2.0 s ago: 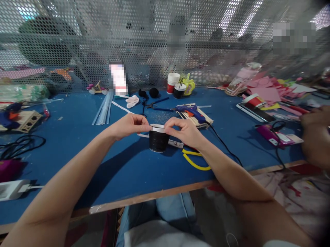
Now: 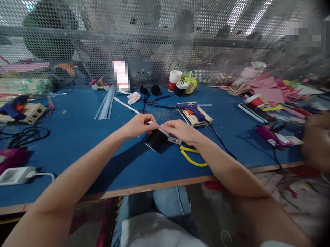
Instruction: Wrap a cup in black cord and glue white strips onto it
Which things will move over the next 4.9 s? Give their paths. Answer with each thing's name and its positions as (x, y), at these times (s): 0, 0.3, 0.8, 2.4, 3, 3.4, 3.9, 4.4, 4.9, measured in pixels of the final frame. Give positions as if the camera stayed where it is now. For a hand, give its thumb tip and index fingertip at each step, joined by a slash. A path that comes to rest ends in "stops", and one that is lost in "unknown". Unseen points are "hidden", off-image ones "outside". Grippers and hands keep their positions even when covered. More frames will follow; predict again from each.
cup wrapped in black cord: (156, 139) (154, 139) (151, 130) (149, 124) (150, 124) (146, 124) (144, 122) (144, 123) (146, 124)
white ribbon strip: (159, 128) (157, 128) (155, 150) (155, 146) (152, 149) (148, 149) stops
blue hot glue gun: (191, 108) (191, 108) (191, 108) hidden (194, 102) (185, 112) (184, 121) stops
left hand: (161, 127)/(155, 128) (156, 126)/(153, 127) (158, 128)/(154, 119) (155, 129)/(149, 122) (154, 132)/(149, 118) (150, 133)/(148, 118) (148, 131)/(147, 118) (148, 131)/(147, 117) (149, 134)/(148, 118)
right hand: (161, 127)/(161, 133) (164, 136)/(161, 136) (160, 132)/(158, 131) (179, 111)/(179, 115) (194, 112)/(197, 105) (179, 121)/(182, 125) (178, 129)/(182, 132) (178, 129)/(181, 132) (178, 127)/(186, 132)

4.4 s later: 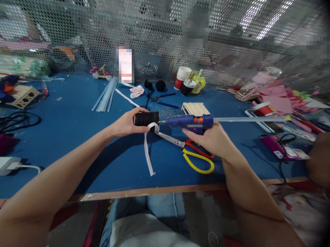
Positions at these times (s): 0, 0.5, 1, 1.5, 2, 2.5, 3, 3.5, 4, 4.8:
blue hot glue gun: (191, 122) (192, 120) (192, 121) (192, 120) (193, 120) (192, 119) (192, 116) (193, 117) (194, 115) (206, 101)
right hand: (184, 130)/(187, 135) (184, 128)/(193, 135) (183, 129)/(189, 134) (183, 129)/(193, 135) (183, 130)/(196, 138) (183, 129)/(194, 137) (184, 126)/(193, 137) (184, 127)/(192, 137) (185, 127)/(192, 135) (200, 109)/(203, 116)

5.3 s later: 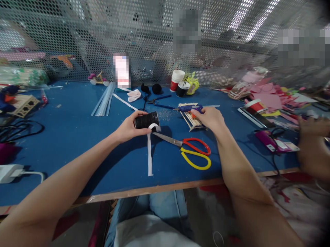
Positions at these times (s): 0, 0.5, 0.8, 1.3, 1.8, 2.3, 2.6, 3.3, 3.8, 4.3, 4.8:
cup wrapped in black cord: (147, 121) (149, 120) (151, 121) (156, 122) (159, 124) (155, 131) (153, 134) (151, 142) (151, 145) (151, 136) (152, 135)
white ribbon strip: (150, 148) (154, 143) (157, 143) (148, 143) (152, 123) (154, 123) (154, 126) (155, 132) (156, 133) (157, 126) (157, 125)
left hand: (151, 131)/(148, 116) (153, 126)/(148, 117) (156, 128)/(150, 119) (158, 134)/(153, 121) (154, 123)/(153, 124) (152, 120)/(150, 120) (151, 122)/(149, 121) (153, 126)/(147, 127) (154, 125)/(163, 127) (153, 119)/(162, 118) (153, 118)/(160, 117)
right hand: (192, 111)/(199, 117) (164, 131)/(163, 121) (160, 124)/(158, 122) (164, 125)/(163, 126) (165, 128)/(165, 130) (164, 133)/(164, 135) (163, 136)/(164, 137) (163, 141)/(163, 142) (164, 142)/(163, 143) (161, 138)/(163, 133) (161, 133)/(164, 132)

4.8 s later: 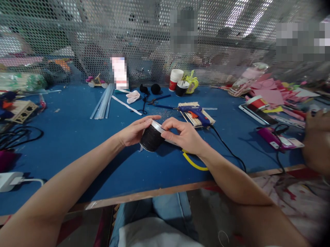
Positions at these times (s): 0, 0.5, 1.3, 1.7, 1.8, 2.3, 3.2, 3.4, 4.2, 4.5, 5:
cup wrapped in black cord: (153, 137) (154, 137) (156, 137) (157, 138) (157, 137) (157, 136) (157, 136) (155, 134) (157, 129) (156, 132) (160, 140)
left hand: (153, 120)/(160, 118) (154, 120)/(160, 117) (156, 121)/(161, 119) (157, 122)/(161, 120) (156, 121)/(161, 120) (155, 119)/(162, 119) (156, 121)/(160, 117) (157, 122)/(158, 113) (155, 122)/(149, 123) (155, 123)/(148, 125) (158, 122)/(164, 123)
right hand: (161, 135)/(165, 134) (162, 130)/(165, 134) (167, 123)/(166, 132) (164, 124)/(166, 134) (170, 119)/(167, 131) (172, 119)/(168, 129) (166, 124)/(165, 131) (162, 128)/(165, 133) (162, 129)/(165, 133) (162, 132)/(163, 135) (166, 125)/(164, 132)

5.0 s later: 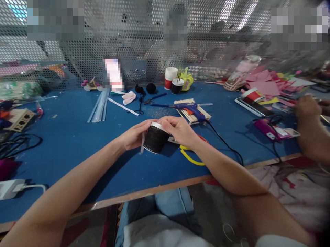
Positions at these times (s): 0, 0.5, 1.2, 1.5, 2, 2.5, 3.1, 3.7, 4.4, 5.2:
cup wrapped in black cord: (156, 139) (150, 134) (150, 134) (147, 132) (145, 131) (146, 132) (151, 120) (148, 123) stops
white ribbon strip: (154, 126) (155, 123) (153, 121) (152, 120) (151, 121) (153, 125) (156, 145) (145, 148) (142, 147) (141, 150)
left hand: (153, 122)/(160, 122) (148, 117)/(160, 119) (148, 118)/(158, 120) (146, 117)/(156, 118) (146, 116)/(156, 116) (150, 118)/(152, 119) (151, 123)/(146, 125) (156, 132)/(148, 117) (154, 133)/(146, 117) (152, 130)/(147, 117)
right hand: (160, 123)/(159, 130) (169, 114)/(159, 126) (157, 122)/(159, 130) (159, 123)/(156, 127) (160, 127)/(155, 129) (156, 132)/(157, 134) (157, 126)/(157, 127) (159, 131)/(155, 128) (193, 111)/(195, 115) (183, 116)/(185, 119)

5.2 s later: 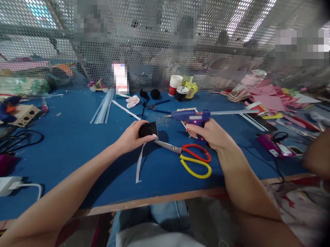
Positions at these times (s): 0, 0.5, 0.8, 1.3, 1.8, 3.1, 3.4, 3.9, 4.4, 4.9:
white ribbon strip: (140, 156) (134, 150) (131, 149) (130, 150) (131, 150) (135, 147) (133, 150) (133, 151) (135, 148) (133, 151)
blue hot glue gun: (191, 117) (181, 129) (182, 129) (182, 130) (183, 128) (184, 129) (186, 127) (187, 126) (187, 129) (189, 125)
right hand: (186, 126)/(187, 129) (177, 137)/(181, 141) (177, 137)/(182, 142) (177, 138)/(180, 140) (177, 137)/(179, 139) (179, 138)/(188, 144) (179, 136)/(186, 142) (179, 134)/(187, 141) (180, 138)/(193, 146) (181, 134)/(191, 143)

